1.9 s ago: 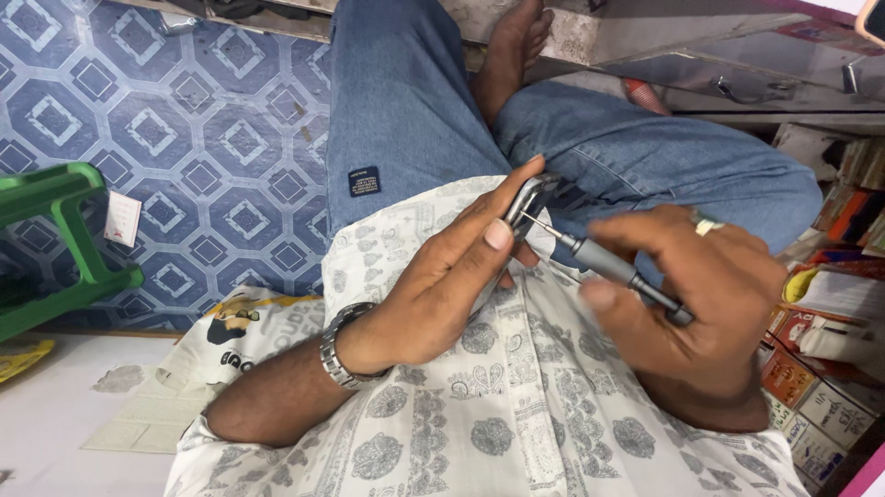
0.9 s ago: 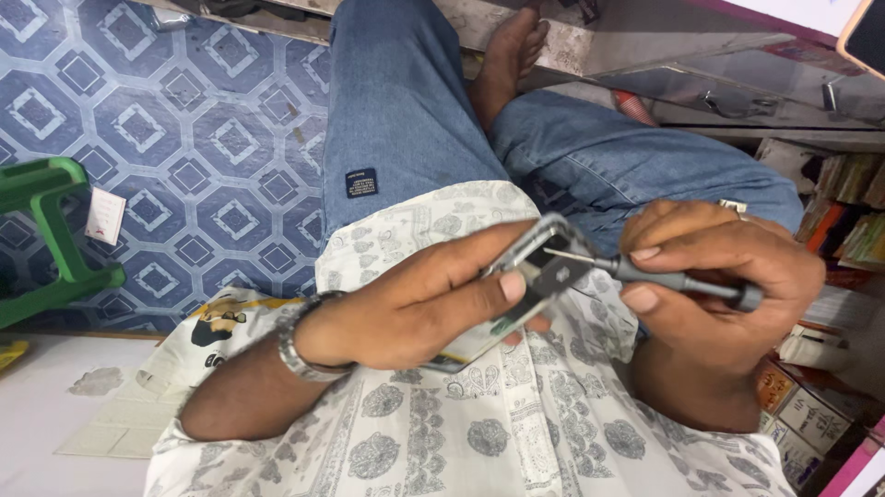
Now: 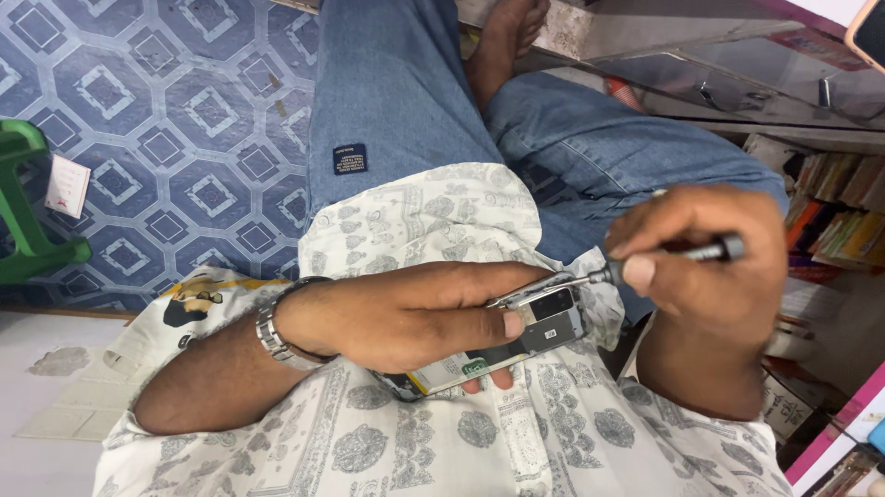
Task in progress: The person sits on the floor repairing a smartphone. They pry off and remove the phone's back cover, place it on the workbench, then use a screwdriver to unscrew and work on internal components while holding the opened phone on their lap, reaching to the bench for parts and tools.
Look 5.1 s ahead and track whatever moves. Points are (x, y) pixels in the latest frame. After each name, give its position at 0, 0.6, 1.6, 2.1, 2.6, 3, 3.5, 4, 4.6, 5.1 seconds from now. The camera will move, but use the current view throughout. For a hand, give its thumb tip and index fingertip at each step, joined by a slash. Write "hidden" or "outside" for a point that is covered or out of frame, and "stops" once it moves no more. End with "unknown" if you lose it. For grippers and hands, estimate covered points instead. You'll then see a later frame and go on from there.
opened smartphone with exposed battery: (492, 345) (495, 266) (567, 172) (612, 193) (658, 233) (626, 267) (541, 306) (534, 285) stops
gray precision screwdriver: (639, 266) (643, 244) (613, 210) (655, 230) (685, 274) (718, 293) (654, 352) (647, 349) (634, 335) (646, 342)
left hand: (524, 326)/(576, 306) (530, 288)/(570, 212) (615, 102)/(621, 97) outside (712, 188)/(731, 84) (650, 223)/(678, 115) (564, 283)/(591, 147) (559, 291)/(595, 183) (555, 296)/(600, 216) (568, 297)/(598, 217)
right hand: (645, 262)/(639, 256) (655, 236)/(639, 239) (571, 212)/(557, 193) (614, 231)/(600, 208) (638, 282)/(617, 264) (719, 317)/(736, 273) (626, 357)/(686, 324) (616, 338)/(665, 300) (590, 355)/(643, 294) (600, 364)/(658, 309)

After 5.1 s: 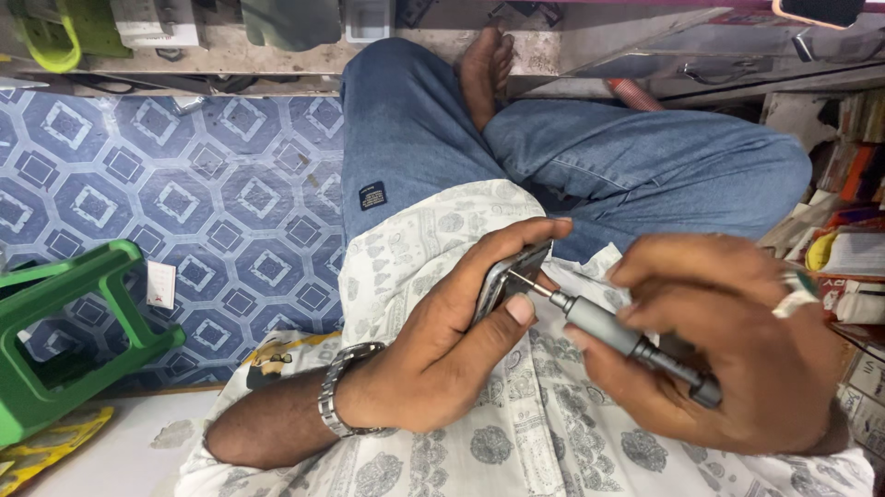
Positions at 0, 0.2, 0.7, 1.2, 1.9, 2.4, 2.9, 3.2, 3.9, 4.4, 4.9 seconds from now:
opened smartphone with exposed battery: (498, 298) (501, 299) (502, 293) (501, 289) (495, 304) (494, 300) (502, 296) (527, 291) stops
gray precision screwdriver: (613, 333) (609, 327) (613, 329) (606, 324) (627, 320) (635, 290) (700, 297) (687, 290) (622, 316) (626, 320) (630, 312)
left hand: (532, 305)/(547, 229) (530, 309)/(554, 227) (531, 307)/(549, 228) (529, 301)/(546, 227) (519, 274)/(544, 195) (532, 299)/(539, 275) (538, 286)/(546, 289) (550, 305)/(510, 169) (536, 297)/(543, 213) (544, 297)/(549, 213) (546, 294)/(550, 211)
right hand: (578, 360)/(616, 301) (580, 363)/(624, 307) (581, 366)/(625, 286) (599, 363)/(603, 323) (623, 360)/(628, 318) (630, 298)/(637, 279) (717, 293)/(719, 282) (692, 287)/(702, 274) (606, 349)/(628, 290) (606, 351)/(630, 295) (600, 312)/(635, 280)

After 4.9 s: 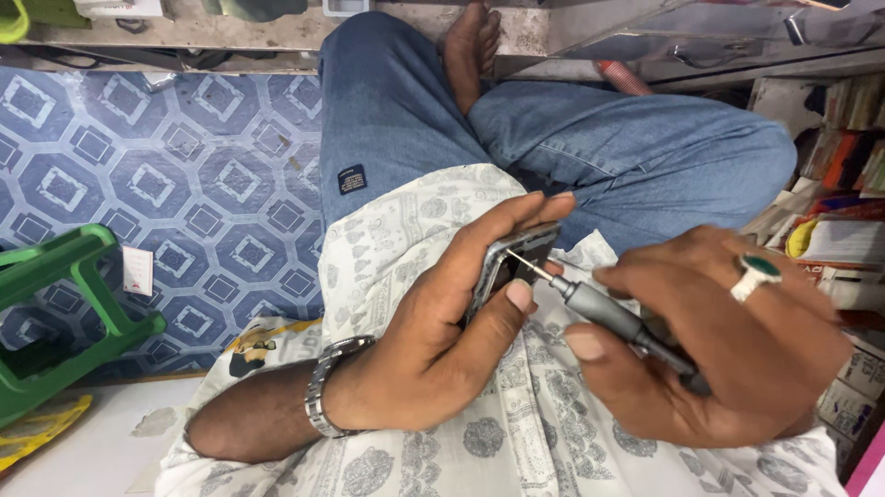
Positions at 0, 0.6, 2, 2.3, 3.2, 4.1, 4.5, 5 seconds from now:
opened smartphone with exposed battery: (498, 287) (484, 293) (490, 327) (492, 328) (495, 321) (486, 290) (458, 282) (387, 254)
gray precision screwdriver: (606, 313) (610, 315) (617, 280) (613, 279) (610, 234) (621, 313) (560, 272) outside
left hand: (520, 294)/(525, 206) (510, 299)/(517, 210) (512, 305)/(526, 208) (510, 304)/(532, 204) (518, 294)/(515, 170) (490, 281)/(523, 210) (465, 271)/(491, 199) (398, 232)/(329, 90)
right hand: (576, 313)/(612, 280) (581, 373)/(621, 267) (601, 278)/(619, 247) (601, 280)/(612, 249) (636, 208)/(611, 218) (553, 293)/(569, 269) (518, 277)/(512, 249) outside

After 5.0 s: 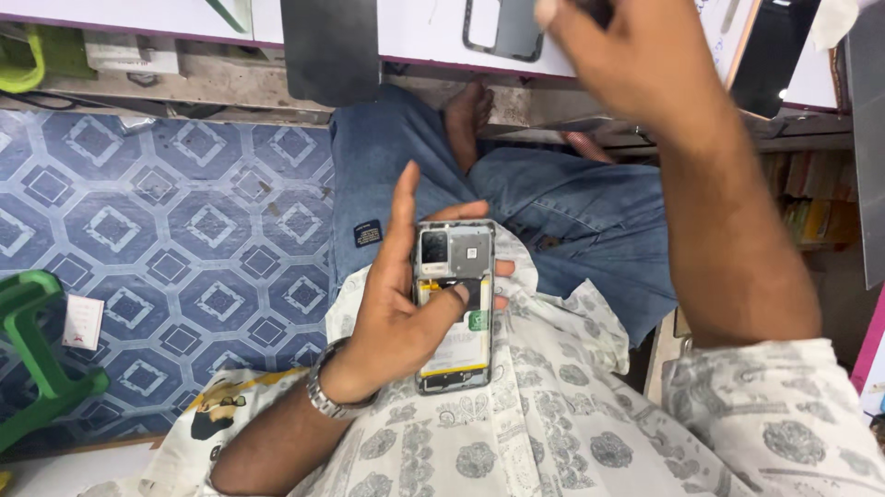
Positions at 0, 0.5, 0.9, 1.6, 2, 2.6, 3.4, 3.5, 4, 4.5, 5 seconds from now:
opened smartphone with exposed battery: (455, 306) (473, 331) (487, 309) (505, 287) (505, 263) (511, 270) (516, 277) (516, 279) (522, 290) (525, 301) (525, 301)
gray precision screwdriver: (595, 8) (611, 169) (624, 298) (588, 287) (603, 262) (623, 270) (624, 276) (625, 272) (614, 251) (611, 233) (612, 244)
left hand: (462, 287)/(411, 168) (483, 326)/(494, 257) (491, 298)/(502, 232) (517, 277)/(518, 195) (521, 253)/(521, 173) (528, 262)/(529, 189) (532, 262)/(536, 188) (530, 261)/(534, 188) (527, 266)/(530, 188) (536, 281)/(546, 207) (538, 281)/(547, 206)
right hand: (553, 22)/(564, 24) outside (611, 304)/(627, 272) (576, 291)/(605, 276) (584, 257)/(610, 258) (590, 282)/(623, 250) (592, 283)/(611, 253) (594, 282)/(616, 253) (593, 258)/(613, 235) (603, 232)/(603, 227) (602, 242)/(607, 233)

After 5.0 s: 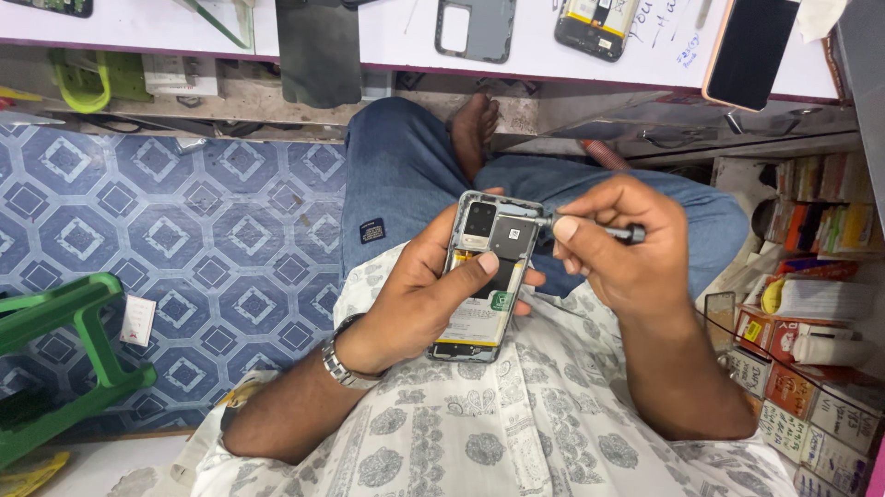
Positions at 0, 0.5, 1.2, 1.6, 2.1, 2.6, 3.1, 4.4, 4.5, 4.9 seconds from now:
opened smartphone with exposed battery: (484, 277) (485, 293) (482, 284) (482, 285) (470, 281) (455, 281) (457, 281) (464, 304) stops
gray precision screwdriver: (575, 226) (575, 223) (583, 248) (565, 263) (541, 255) (521, 245) (524, 240) (559, 228) stops
left hand: (492, 257)/(507, 190) (495, 274)/(515, 213) (493, 270)/(510, 204) (494, 271)/(509, 205) (485, 266)/(496, 203) (468, 267)/(477, 201) (469, 265)/(478, 198) (470, 286)/(494, 222) stops
right hand: (565, 225)/(570, 217) (570, 220)/(573, 220) (573, 252)/(589, 233) (543, 265)/(567, 247) (520, 258)/(545, 244) (500, 256)/(531, 223) (503, 249)/(540, 219) (558, 223)/(552, 215) (563, 222)/(555, 216) (578, 221)/(558, 218)

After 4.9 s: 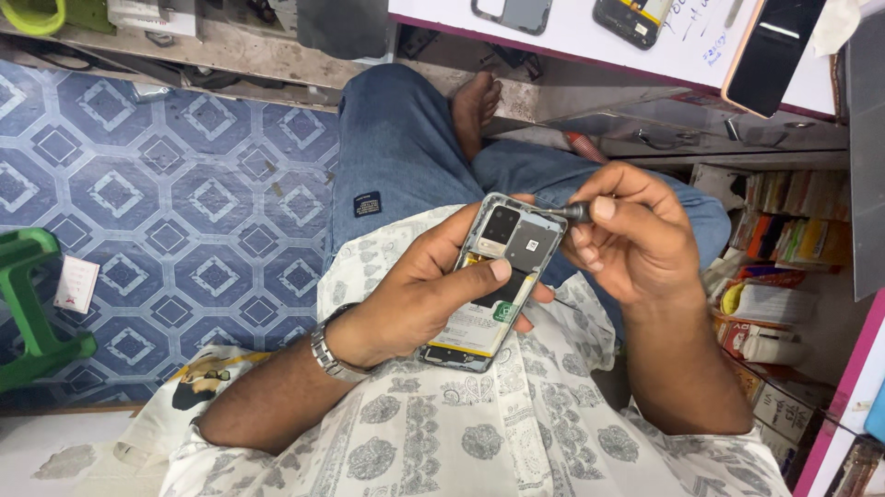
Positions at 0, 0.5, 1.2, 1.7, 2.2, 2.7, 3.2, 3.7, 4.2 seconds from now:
opened smartphone with exposed battery: (494, 283) (483, 257) (477, 223) (558, 211) (570, 222) (524, 246) (510, 263) (510, 265) (523, 252)
gray precision screwdriver: (584, 211) (585, 223) (593, 229) (610, 236) (620, 249) (576, 275) (558, 294) (560, 295) (573, 283)
left hand: (504, 266)/(530, 199) (505, 252)/(503, 147) (499, 207)/(503, 202) (542, 44)/(544, 26) outside (542, 205)/(562, 174) (512, 233)/(520, 200) (518, 220)/(511, 201) (512, 194)/(523, 174)
right hand: (606, 206)/(586, 202) (606, 217)/(583, 212) (569, 245)/(558, 230) (573, 236)/(550, 213) (586, 251)/(565, 228) (537, 278)/(520, 262) (518, 296)/(507, 283) (522, 296)/(514, 293) (534, 282)/(512, 265)

